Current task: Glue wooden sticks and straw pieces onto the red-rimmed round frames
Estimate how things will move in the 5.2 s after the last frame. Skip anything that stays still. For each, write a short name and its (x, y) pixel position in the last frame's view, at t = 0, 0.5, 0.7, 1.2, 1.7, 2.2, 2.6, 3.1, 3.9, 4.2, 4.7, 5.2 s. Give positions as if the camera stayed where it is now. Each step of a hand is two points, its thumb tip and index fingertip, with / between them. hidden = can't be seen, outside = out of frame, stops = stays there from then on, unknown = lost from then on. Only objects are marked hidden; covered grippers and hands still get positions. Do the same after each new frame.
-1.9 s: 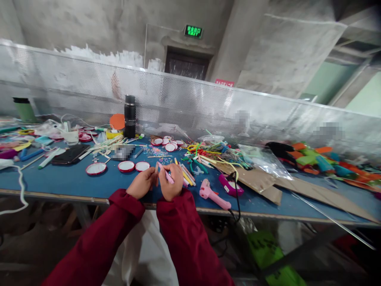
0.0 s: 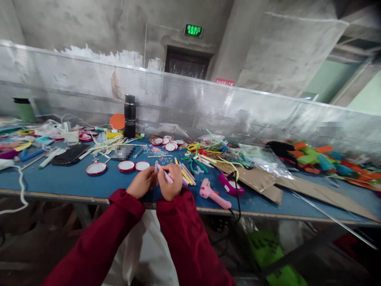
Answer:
wooden craft stick: (156, 167) (156, 167) (156, 167) (156, 167) (155, 166) (155, 167) (155, 167) (155, 167) (153, 167) (153, 167) (162, 170) (165, 170)
light pink marker: (166, 175) (166, 175) (165, 175) (165, 175) (165, 174) (168, 174) (169, 172) (166, 173) (183, 182) (179, 177) (180, 183) (178, 182)
left hand: (158, 172)/(157, 179) (159, 171)/(157, 178) (159, 172)/(157, 178) (158, 172)/(157, 178) (158, 172)/(157, 178) (158, 172)/(156, 177) (158, 171)/(157, 177) (159, 172)/(157, 178) (157, 170)/(157, 174) (156, 171)/(157, 175) (162, 179)/(167, 174) (165, 180)/(169, 183)
right hand: (162, 168)/(161, 172) (162, 168)/(161, 172) (161, 168)/(160, 172) (162, 168)/(162, 172) (162, 168)/(162, 172) (164, 167)/(161, 167) (163, 167)/(162, 168) (162, 169)/(160, 170) (185, 181)/(180, 175) (180, 180)/(173, 177) (183, 185)/(182, 185) (179, 183)/(178, 183)

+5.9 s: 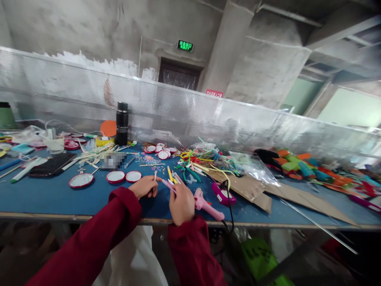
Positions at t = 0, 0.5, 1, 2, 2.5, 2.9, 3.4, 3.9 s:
wooden craft stick: (155, 176) (152, 174) (150, 171) (150, 173) (150, 175) (146, 178) (149, 181) (152, 184)
light pink marker: (170, 187) (167, 185) (168, 189) (160, 187) stops
translucent marker cap: (164, 182) (161, 179) (161, 180) (156, 179) stops
purple-pink marker: hidden hidden hidden hidden hidden (165, 184) (170, 191) (165, 197)

